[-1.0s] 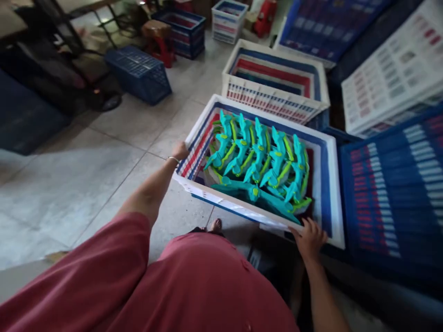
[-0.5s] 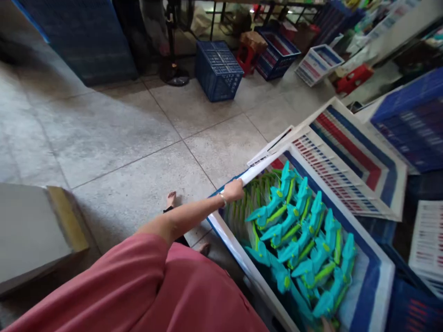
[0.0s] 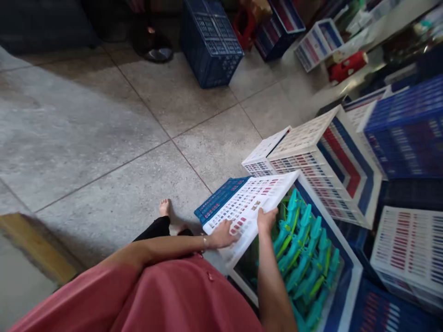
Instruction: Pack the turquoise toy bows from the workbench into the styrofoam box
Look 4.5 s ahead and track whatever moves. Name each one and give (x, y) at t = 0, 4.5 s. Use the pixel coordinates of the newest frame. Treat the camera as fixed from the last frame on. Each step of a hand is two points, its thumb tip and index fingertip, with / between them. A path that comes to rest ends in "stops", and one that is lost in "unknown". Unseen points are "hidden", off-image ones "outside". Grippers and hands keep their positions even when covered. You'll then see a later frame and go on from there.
white striped plastic crate of turquoise and green toy bows: (287, 247) (323, 258)
left hand: (237, 241)/(232, 223) (304, 142)/(298, 145)
right hand: (260, 206)/(272, 205) (310, 232)/(306, 233)

